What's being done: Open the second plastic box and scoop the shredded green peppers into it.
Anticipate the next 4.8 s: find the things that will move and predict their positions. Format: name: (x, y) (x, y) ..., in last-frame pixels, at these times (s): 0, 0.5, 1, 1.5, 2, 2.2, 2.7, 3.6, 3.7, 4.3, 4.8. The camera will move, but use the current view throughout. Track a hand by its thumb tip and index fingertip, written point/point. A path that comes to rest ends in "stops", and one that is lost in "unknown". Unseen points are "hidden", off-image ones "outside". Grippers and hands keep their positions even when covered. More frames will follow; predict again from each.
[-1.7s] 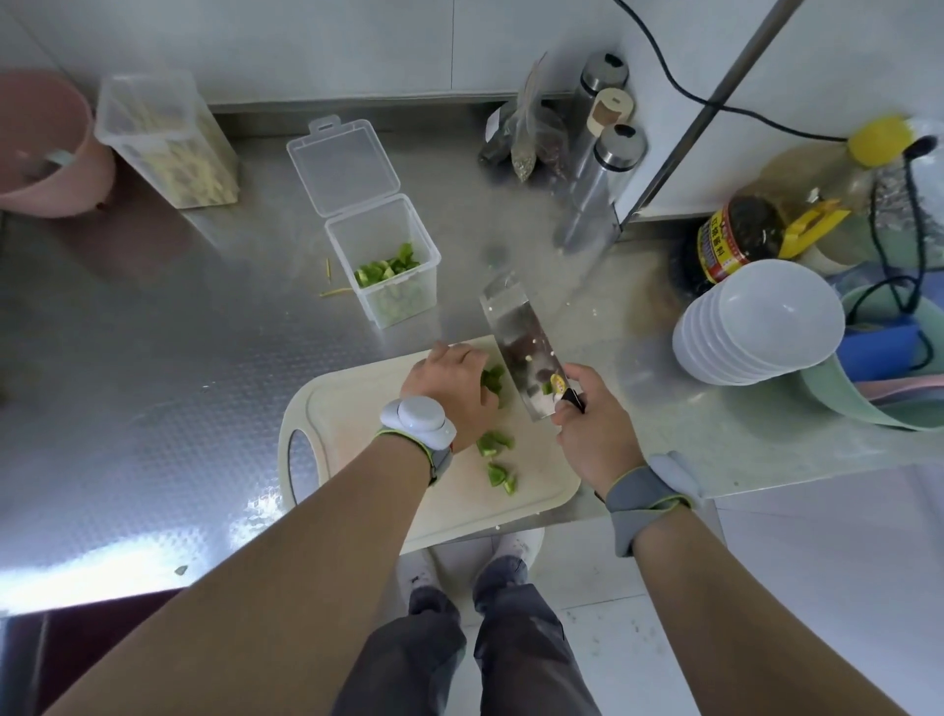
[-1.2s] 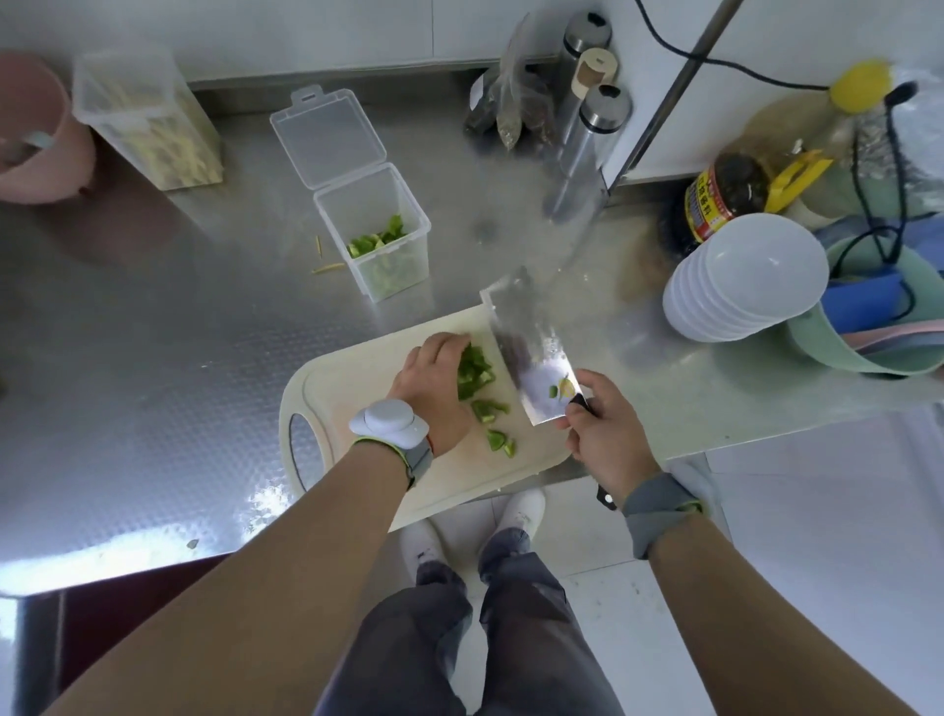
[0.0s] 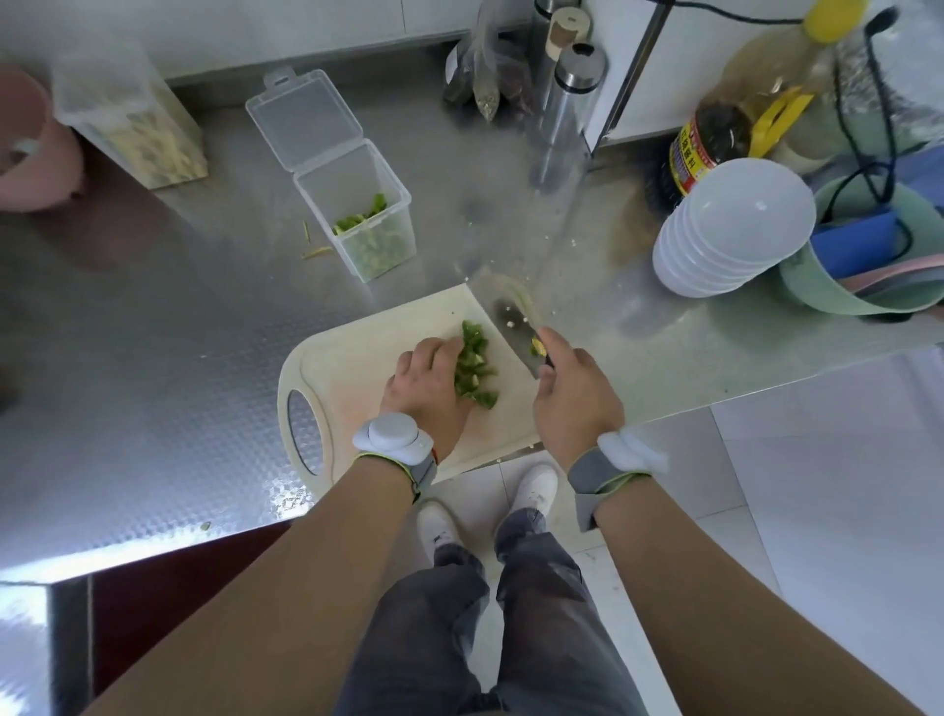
steel cleaver with black handle: (516, 331) (546, 363) (502, 359) (490, 269) (373, 124) (359, 109) (332, 73) (500, 234) (514, 276) (530, 370) (508, 347)
chopped green peppers: (472, 366) (470, 366) (479, 358) (474, 271) (376, 159) (373, 157) (363, 212) stops
left hand: (473, 393)/(455, 336) (468, 396)/(449, 337) (460, 382)/(462, 335) (440, 291)/(446, 236) (361, 172)/(362, 147) (353, 169)/(348, 148) (341, 143)/(346, 147) (422, 297)/(419, 281) (435, 338)/(432, 314) (479, 411)/(460, 367) (479, 404)/(460, 366)
right hand: (549, 366)/(538, 323) (574, 411)/(562, 378) (525, 405)/(525, 371) (519, 321)/(507, 287) (414, 190)/(397, 155) (408, 175)/(391, 142) (383, 153)/(370, 112) (520, 288)/(522, 256) (535, 330)/(534, 299) (553, 425)/(552, 397) (552, 384)/(544, 355)

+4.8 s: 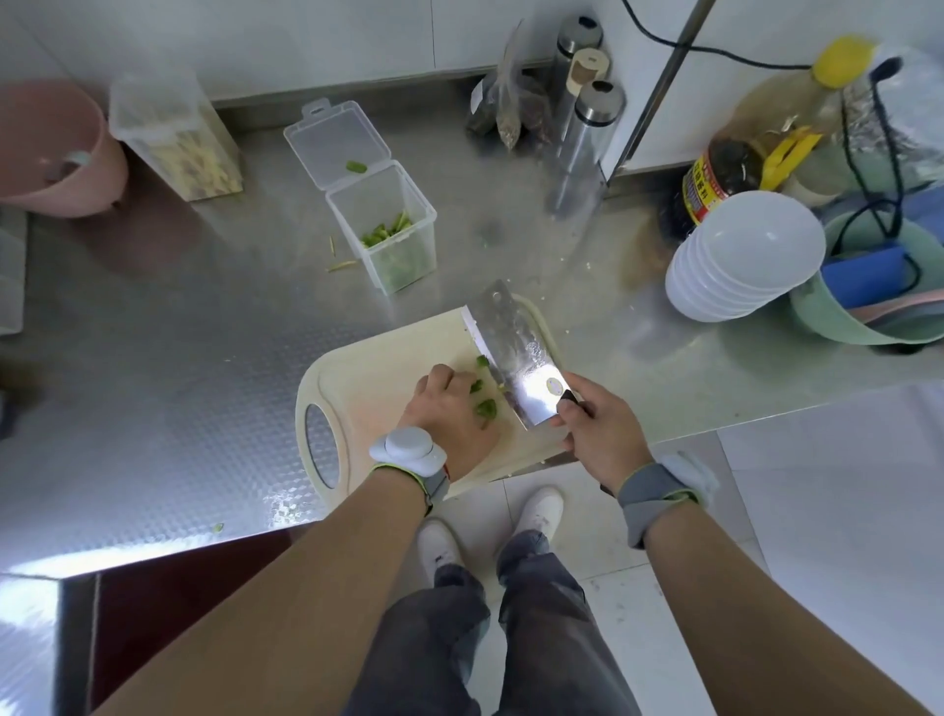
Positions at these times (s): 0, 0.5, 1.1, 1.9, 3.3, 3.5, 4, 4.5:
steel cleaver with black handle: (522, 362) (505, 383) (507, 261) (388, 141) (425, 151) (425, 145) (425, 137) (417, 137)
left hand: (493, 417)/(474, 379) (467, 393)/(470, 375) (460, 255)/(465, 235) (366, 207)/(357, 188) (337, 155)/(348, 161) (350, 175)/(332, 155) (361, 156)/(362, 152) (379, 186)/(377, 191)
right hand: (565, 400)/(558, 371) (555, 424)/(537, 394) (548, 310)/(544, 280) (444, 183)/(428, 138) (474, 207)/(454, 160) (467, 198)/(461, 162) (461, 187)/(456, 155) (463, 205)/(459, 165)

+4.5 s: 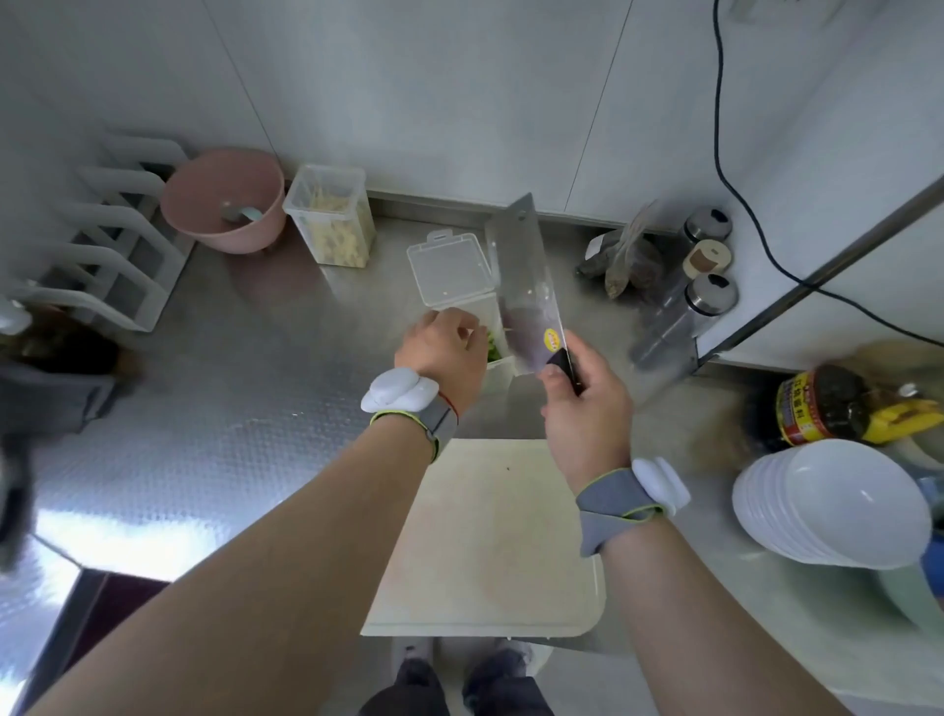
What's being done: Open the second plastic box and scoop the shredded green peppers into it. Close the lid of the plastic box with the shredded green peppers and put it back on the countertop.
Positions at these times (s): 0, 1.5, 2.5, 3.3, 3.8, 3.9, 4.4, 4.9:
steel cleaver with black handle: (528, 295) (642, 500) (569, 522) stops
clear plastic box with hinged lid: (487, 337) (487, 337) (487, 337) (486, 330) (481, 332) (482, 333) (484, 326) (420, 233)
chopped green peppers: (491, 347) (491, 347) (491, 347) (476, 341) (477, 339) (477, 338) (483, 336) (420, 241)
left hand: (479, 323)/(476, 322) (525, 438)/(536, 393) (531, 451)/(529, 430) (482, 365)/(441, 279) (469, 360)/(454, 317) (444, 345)/(467, 332) (459, 325)/(464, 321) (391, 242)/(401, 228)
right hand: (550, 369)/(557, 331) (632, 558)/(655, 549) (602, 516)/(616, 505) (506, 255)/(491, 275) (490, 319)/(508, 304) (490, 328)/(503, 313) (486, 338)/(503, 334) (421, 237)/(437, 237)

